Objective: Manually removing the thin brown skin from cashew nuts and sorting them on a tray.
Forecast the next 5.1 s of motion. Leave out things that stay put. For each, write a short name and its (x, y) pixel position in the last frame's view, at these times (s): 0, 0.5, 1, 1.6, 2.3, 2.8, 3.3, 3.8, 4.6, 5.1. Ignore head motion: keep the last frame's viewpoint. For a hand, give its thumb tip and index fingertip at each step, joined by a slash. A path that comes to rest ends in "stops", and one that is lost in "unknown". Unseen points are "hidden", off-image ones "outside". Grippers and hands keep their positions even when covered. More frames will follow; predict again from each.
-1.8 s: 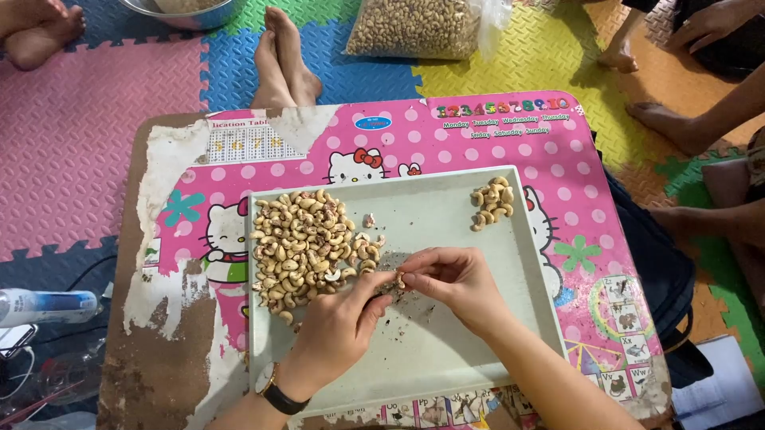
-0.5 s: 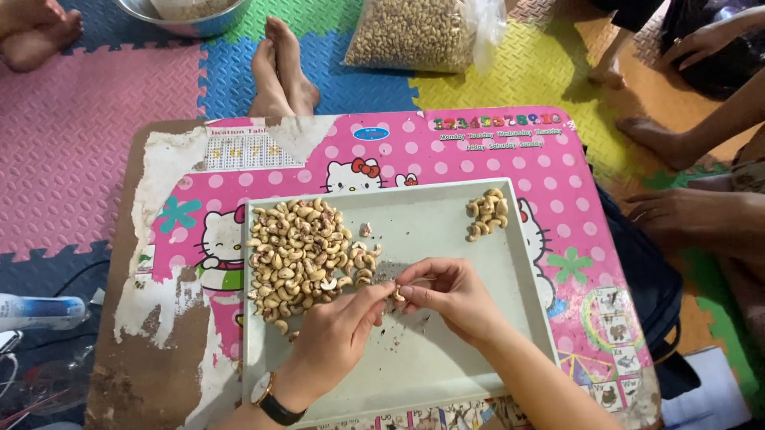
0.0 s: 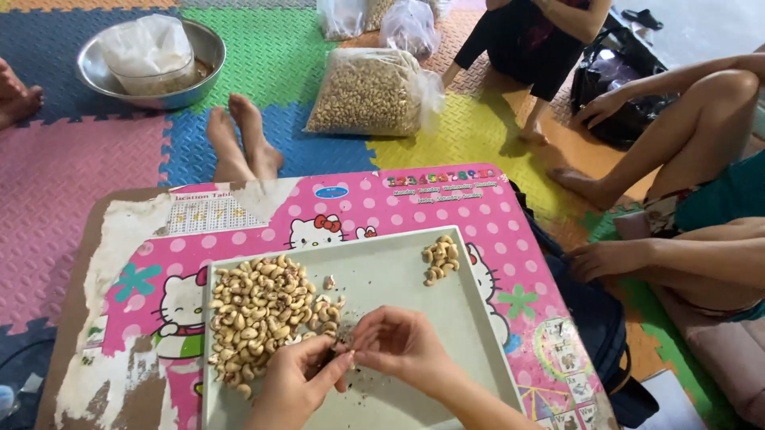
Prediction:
small black-handled knife: (325, 357) (313, 365) (309, 358) (312, 353) (313, 360) (307, 357) (313, 361) (312, 356) (306, 351) (305, 368)
cashew nut: (350, 354) (343, 353) (347, 347) (352, 340) (347, 349) (351, 343) (351, 342) (350, 348) (369, 326) (382, 311)
left hand: (347, 363)/(350, 364) (341, 365)/(344, 373) (338, 363)/(337, 372) (341, 353)/(345, 351) (336, 361)/(334, 360) (334, 359)/(338, 350) (341, 360)/(342, 349) (340, 361)/(343, 357) (333, 353)/(340, 346) (335, 346)/(347, 314)
right hand: (356, 362)/(356, 338) (353, 357)/(349, 354) (348, 372)/(342, 354) (358, 350)/(351, 335) (353, 363)/(349, 348) (360, 349)/(353, 338) (358, 347)/(354, 339) (359, 353)/(352, 342) (382, 335)/(371, 309) (386, 322)/(388, 292)

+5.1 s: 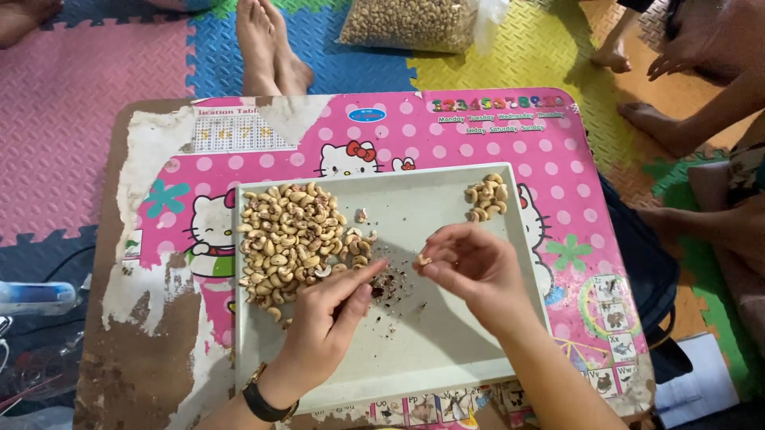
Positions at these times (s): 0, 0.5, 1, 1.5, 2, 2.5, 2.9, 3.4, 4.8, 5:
small black-handled knife: (338, 309) (346, 309) (353, 306) (375, 284) (280, 342) (353, 306) (352, 305) (283, 347) stops
cashew nut: (423, 260) (392, 274) stops
right hand: (426, 273)/(431, 242) (400, 289)/(415, 245) (396, 287)/(418, 249) (396, 289)/(423, 253) (397, 290)/(422, 254) (398, 288)/(423, 248) (398, 288)/(422, 254) stops

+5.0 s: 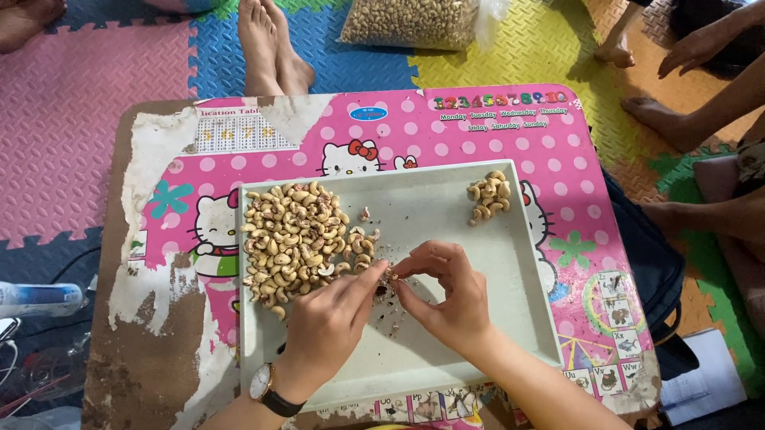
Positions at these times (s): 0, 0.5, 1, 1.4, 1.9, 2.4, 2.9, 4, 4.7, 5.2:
small black-handled knife: (282, 349) (319, 327) (354, 307) (355, 304) (356, 302) (379, 314) (361, 298) (273, 338) (275, 342) (277, 343)
cashew nut: (392, 275) (393, 275) (396, 270) (398, 280) (429, 262) (460, 243) (491, 225) stops
cashew nut with brown skin patches: (363, 214) (363, 214) (363, 214) (363, 214) (363, 214) (363, 214) (365, 217) (396, 281) stops
left hand: (368, 290)/(383, 257) (372, 288)/(383, 258) (377, 298)/(383, 271) (381, 298)/(383, 265) (381, 298)/(381, 267) (392, 316)/(380, 313) (374, 303)/(372, 291) (369, 300)/(391, 262) stops
right hand: (398, 290)/(419, 254) (398, 287)/(420, 252) (404, 279)/(414, 243) (408, 269)/(397, 250) (480, 217)/(474, 206) (399, 212)/(397, 208) (369, 223)/(370, 214) (408, 277)/(391, 265) stops

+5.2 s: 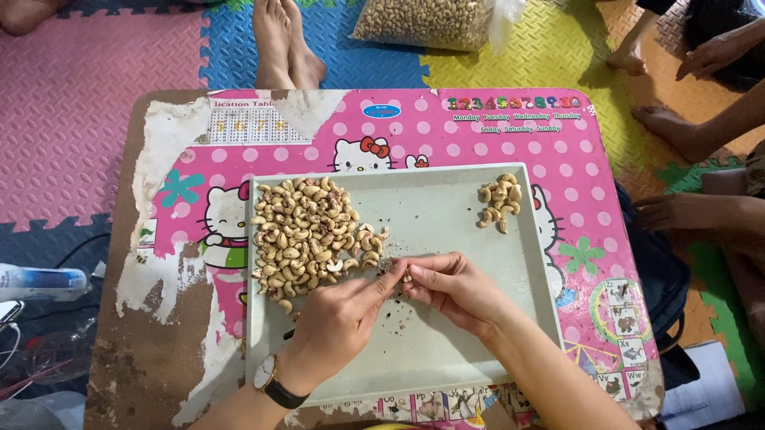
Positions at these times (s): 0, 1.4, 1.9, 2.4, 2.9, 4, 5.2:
right hand: (415, 272)/(399, 263) (416, 274)/(405, 265) (419, 270)/(411, 270) (417, 271)/(411, 271) (416, 269)/(411, 273) (418, 273)/(413, 271) (413, 278)/(401, 265)

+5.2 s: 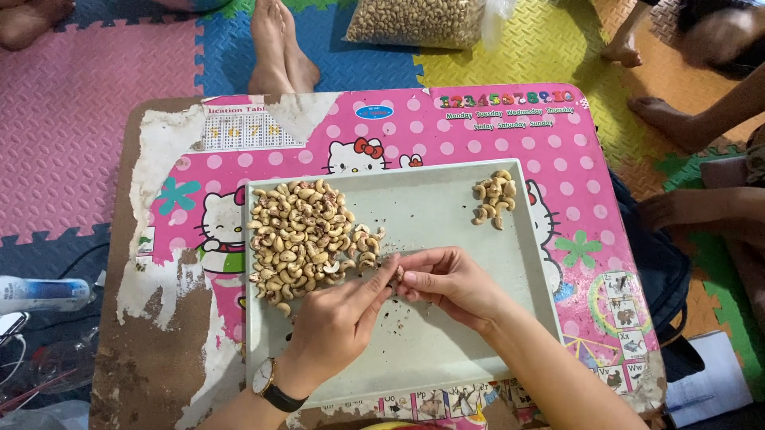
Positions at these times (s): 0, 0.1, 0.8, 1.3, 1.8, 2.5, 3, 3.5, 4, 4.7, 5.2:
left hand: (384, 291)/(395, 253) (384, 290)/(395, 252) (369, 297)/(399, 259) (382, 297)/(401, 260) (376, 296)/(402, 261) (376, 300)/(398, 259) (385, 294)/(397, 247) stops

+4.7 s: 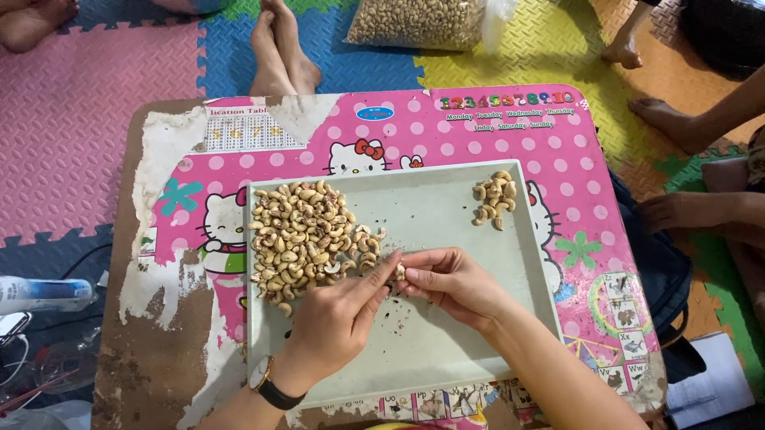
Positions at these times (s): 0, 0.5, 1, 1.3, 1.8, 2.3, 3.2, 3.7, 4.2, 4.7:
small black-handled knife: (288, 333) (286, 333) (283, 328) (285, 335) (286, 335) (284, 328) (285, 331) (377, 285) (288, 341) (375, 287)
left hand: (381, 288)/(399, 247) (381, 291)/(399, 247) (366, 291)/(400, 254) (382, 292)/(401, 250) (382, 292)/(401, 249) (369, 286)/(399, 251) (368, 287)/(399, 252) (380, 286)/(378, 281) (379, 286)/(376, 276) (378, 293)/(380, 289)

